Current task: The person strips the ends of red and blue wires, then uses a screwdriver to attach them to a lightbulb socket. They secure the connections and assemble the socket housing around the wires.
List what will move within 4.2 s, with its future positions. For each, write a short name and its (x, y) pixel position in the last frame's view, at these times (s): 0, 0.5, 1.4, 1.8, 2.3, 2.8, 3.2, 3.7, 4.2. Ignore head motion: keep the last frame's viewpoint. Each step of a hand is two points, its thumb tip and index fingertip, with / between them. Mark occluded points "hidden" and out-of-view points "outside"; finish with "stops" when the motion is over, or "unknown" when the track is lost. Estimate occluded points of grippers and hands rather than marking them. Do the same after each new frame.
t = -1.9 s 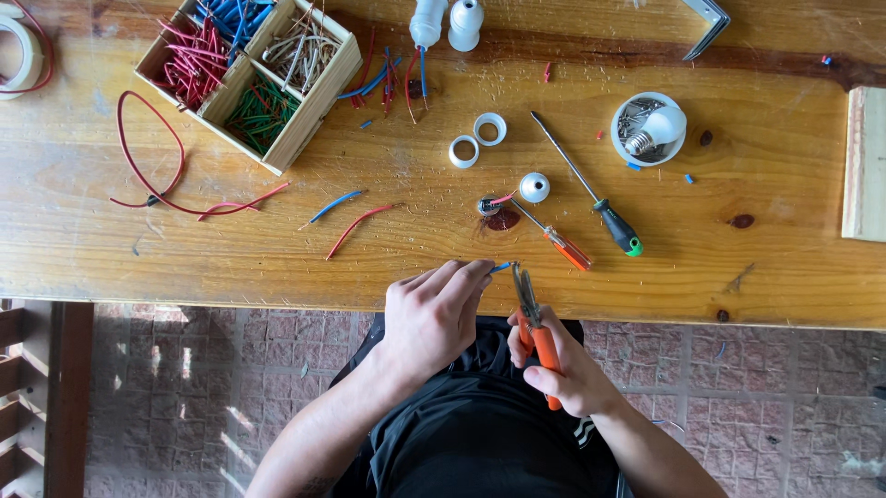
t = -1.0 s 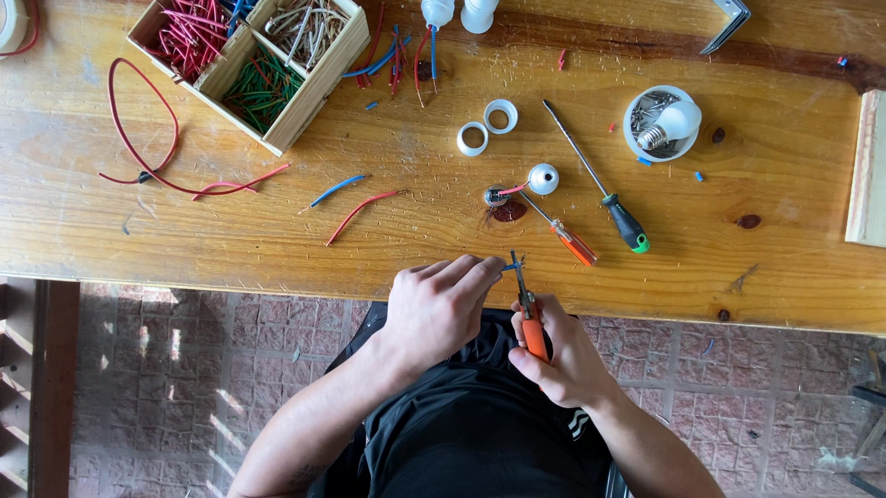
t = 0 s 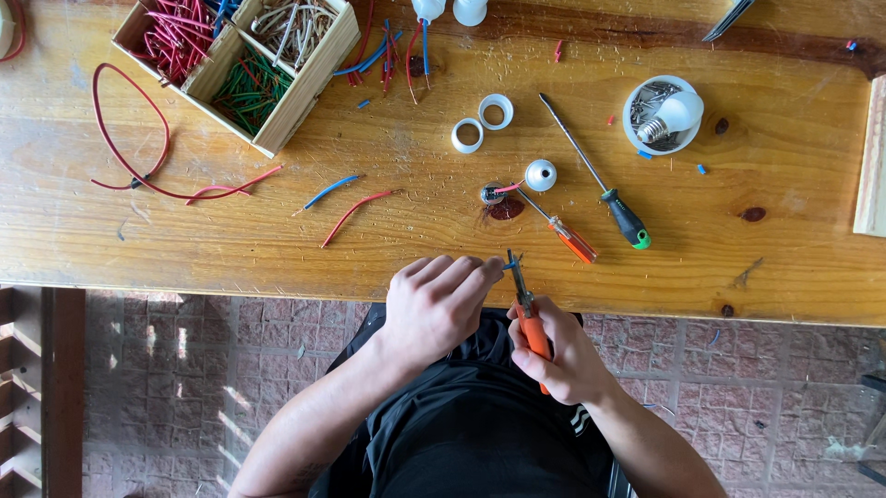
orange-handled pruning shears: (529, 313) (530, 310) (532, 323) (537, 328) (701, 248) (740, 219) stops
short blue wire: (505, 267) (505, 265) (505, 281) (508, 285) (504, 255) (525, 281) (527, 288) (472, 260) (416, 265)
left hand: (486, 274)/(498, 272) (495, 266)/(498, 270) (500, 275)/(499, 301) (505, 276)/(496, 310) (494, 260)/(491, 266) (506, 275)/(515, 273) (512, 285)/(510, 289) (458, 265)/(464, 262) (404, 272)/(413, 269)
right hand: (513, 355)/(511, 327) (515, 352)/(514, 319) (515, 362)/(520, 322) (516, 364)/(520, 328) (660, 277)/(711, 253) (674, 240)/(667, 232) (536, 291)/(525, 285) (618, 256)/(616, 248) (375, 253)/(384, 252)

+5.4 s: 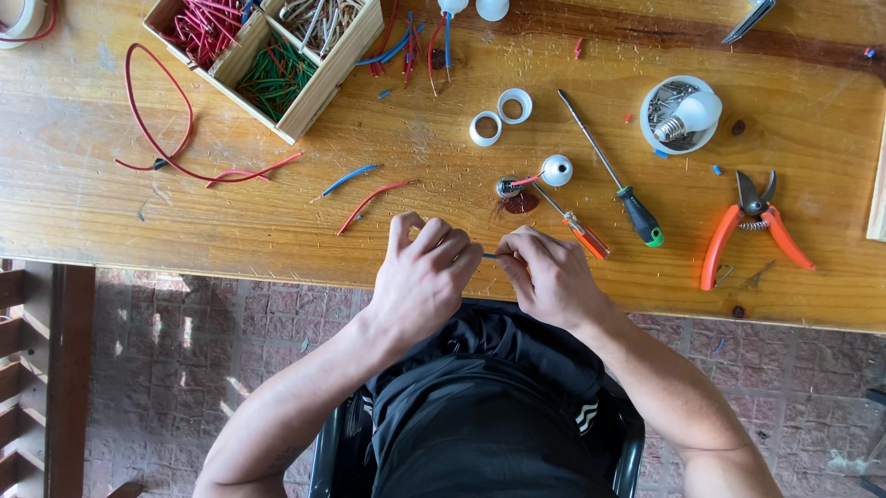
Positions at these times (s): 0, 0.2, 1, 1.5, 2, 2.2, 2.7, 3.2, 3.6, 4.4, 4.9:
short blue wire: (487, 256) (491, 255) (501, 265) (492, 242) (636, 237) (639, 238) (601, 212) (576, 187) (567, 189) (541, 199) (538, 206)
metal socket core with red wire: (507, 188) (507, 188) (507, 188) (507, 188) (509, 190) (510, 197) (513, 207) stops
small orange screwdriver: (572, 221) (572, 221) (572, 221) (572, 221) (572, 221) (572, 221) hidden hidden hidden hidden (555, 206)
left hand: (466, 251)/(468, 262) (472, 249)/(469, 263) (486, 258)/(480, 273) (522, 270)/(515, 288) (500, 203)/(514, 169) (516, 214)/(514, 176) (519, 226)/(503, 199) (517, 225)/(502, 198) (517, 225)/(503, 199) (519, 216)/(503, 200) (520, 224)/(503, 198)
right hand: (499, 253)/(502, 256) (501, 254)/(503, 257) (511, 266)/(511, 269) (514, 297)/(515, 283) (583, 257)/(576, 247) (588, 248)/(585, 241) (555, 209)/(550, 204) (538, 196)/(535, 189) (536, 195)/(531, 188) (527, 198)/(525, 192) (563, 212)/(579, 191)

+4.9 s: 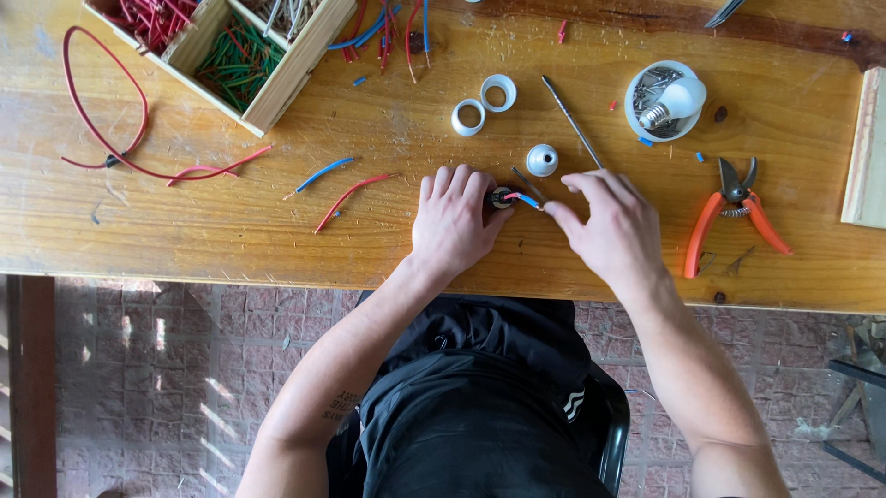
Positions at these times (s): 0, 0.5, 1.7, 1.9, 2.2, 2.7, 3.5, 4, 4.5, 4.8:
small orange screwdriver: (541, 198) (581, 214) (569, 224) (568, 223) (572, 227) (571, 234) (565, 230) (564, 239) (554, 232) (548, 225)
left hand: (506, 217)/(487, 191) (511, 208)/(510, 179) (513, 200)/(514, 195) (510, 199)/(513, 195) (513, 200)/(513, 195) (514, 201)/(513, 196) (512, 202)/(511, 195) (509, 200)/(509, 193) (503, 210)/(507, 195) (494, 210)/(498, 195)
right hand: (549, 205)/(565, 183) (591, 226)/(581, 207) (579, 218)/(567, 216) (579, 218)/(567, 215) (565, 240)/(570, 212) (564, 243)/(569, 222) (556, 243)/(563, 220) (554, 214)/(546, 248) (551, 248)/(550, 231) (546, 229)/(537, 217)

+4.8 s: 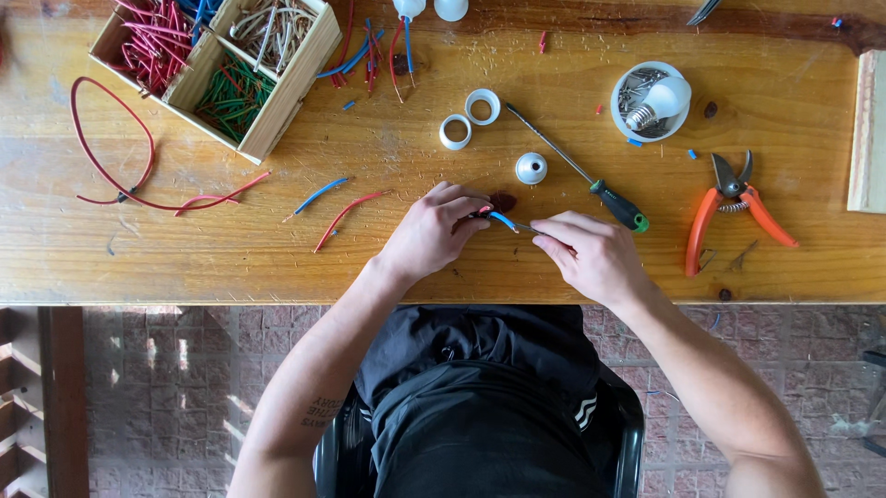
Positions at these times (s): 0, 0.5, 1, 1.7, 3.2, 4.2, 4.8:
short blue wire: (504, 220) (499, 226) (496, 228) (494, 235) (479, 193) (485, 213) (501, 213)
small orange screwdriver: (540, 232) (530, 236) (539, 245) (520, 232) (533, 223) stops
white domed socket cap: (530, 169) (530, 169) (530, 169) (530, 169) (530, 169) (539, 178) (530, 198)
left hand: (485, 220)/(489, 205) (490, 221)/(488, 210) (489, 223)/(486, 214) (482, 230)/(483, 218) (479, 220)/(471, 202) (456, 244)/(443, 246) (463, 264)/(456, 254)
right hand: (537, 236)/(529, 225) (533, 228)/(533, 257) (530, 225)/(522, 258) (521, 235)/(519, 235) (532, 228)/(532, 218) (552, 189)/(538, 155) (542, 212)/(523, 178)

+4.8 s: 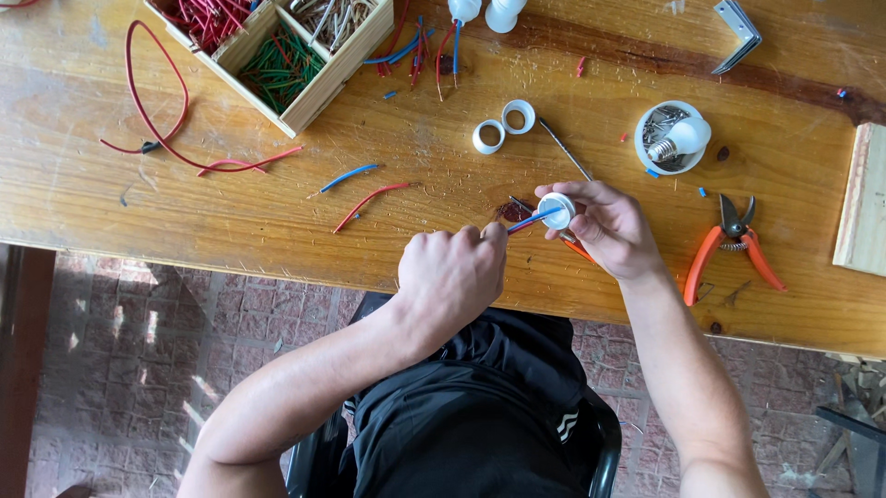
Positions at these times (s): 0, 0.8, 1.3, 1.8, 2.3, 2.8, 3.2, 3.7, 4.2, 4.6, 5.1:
short blue wire: (532, 219) (527, 224) (529, 231) (542, 223) (557, 227) (562, 237) (551, 240) hidden hidden hidden (549, 249)
metal socket core with red wire: hidden hidden hidden (492, 237) (491, 221) (511, 232) (507, 238) (512, 243) (502, 241) stops
white domed socket cap: (555, 210) (543, 221) (539, 232) (520, 228) (530, 218) (532, 230) (532, 239) (529, 241) (522, 242) (526, 250) (526, 248)
left hand: (488, 262)/(481, 252) (495, 266)/(483, 251) (504, 272)/(491, 254) (496, 257)/(501, 215) (503, 236)/(495, 207) (518, 247)/(529, 228) (518, 255)/(516, 223) (516, 264)/(519, 226) (512, 260)/(506, 227) (511, 267)/(515, 233) (508, 257)/(508, 229)
right hand: (570, 223)/(555, 189) (560, 234)/(543, 199) (550, 252)/(541, 211) (517, 251)/(521, 214) (531, 238)/(526, 200) (530, 250)/(523, 210) (524, 256)/(520, 225) (525, 266)/(522, 223) (519, 259)/(513, 216) (512, 276)/(512, 223) (517, 269)/(519, 227)

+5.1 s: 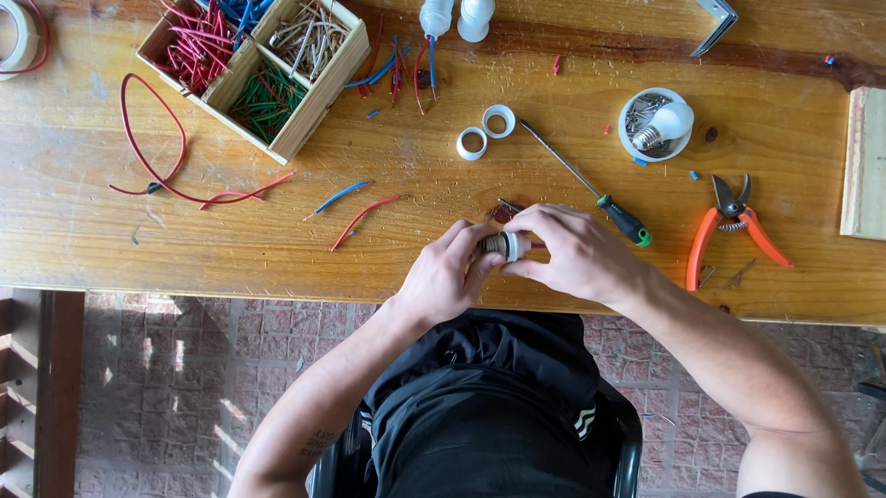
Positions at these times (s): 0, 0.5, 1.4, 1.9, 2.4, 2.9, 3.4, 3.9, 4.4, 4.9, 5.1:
short blue wire: (539, 245) (532, 208) (520, 146) (568, 197) (556, 207) (551, 206) (588, 182) (667, 195) (620, 208) (601, 217) (595, 230)
metal socket core with red wire: (493, 245) (496, 262) (477, 210) (504, 224) (493, 226) (494, 228) (518, 222) (568, 207) (533, 227) (526, 234) (522, 236)
white domed socket cap: (516, 246) (514, 262) (479, 191) (513, 217) (504, 225) (505, 225) (533, 211) (594, 204) (553, 226) stops
white plastic socket ring: (471, 142) (471, 142) (471, 142) (471, 142) (471, 142) (471, 142) (471, 142) (501, 187) (520, 226) (541, 223) (541, 227)
left hand: (499, 257)/(498, 230) (502, 279)/(504, 245) (467, 206)/(473, 192) (505, 234)/(513, 196) (518, 245)/(518, 205) (517, 245)/(517, 205) (522, 245)/(526, 182) (502, 205)/(493, 174) (523, 246)/(525, 209) (541, 247)/(546, 214) (537, 247)/(551, 241)
right hand: (510, 268)/(507, 227) (512, 265)/(500, 250) (533, 228)/(524, 193) (541, 204)/(532, 199) (534, 214)/(525, 209) (527, 214)/(520, 210) (539, 223)/(542, 195) (593, 221)/(597, 185) (544, 242)/(551, 208) (548, 238)/(549, 211) (554, 241)/(552, 221)

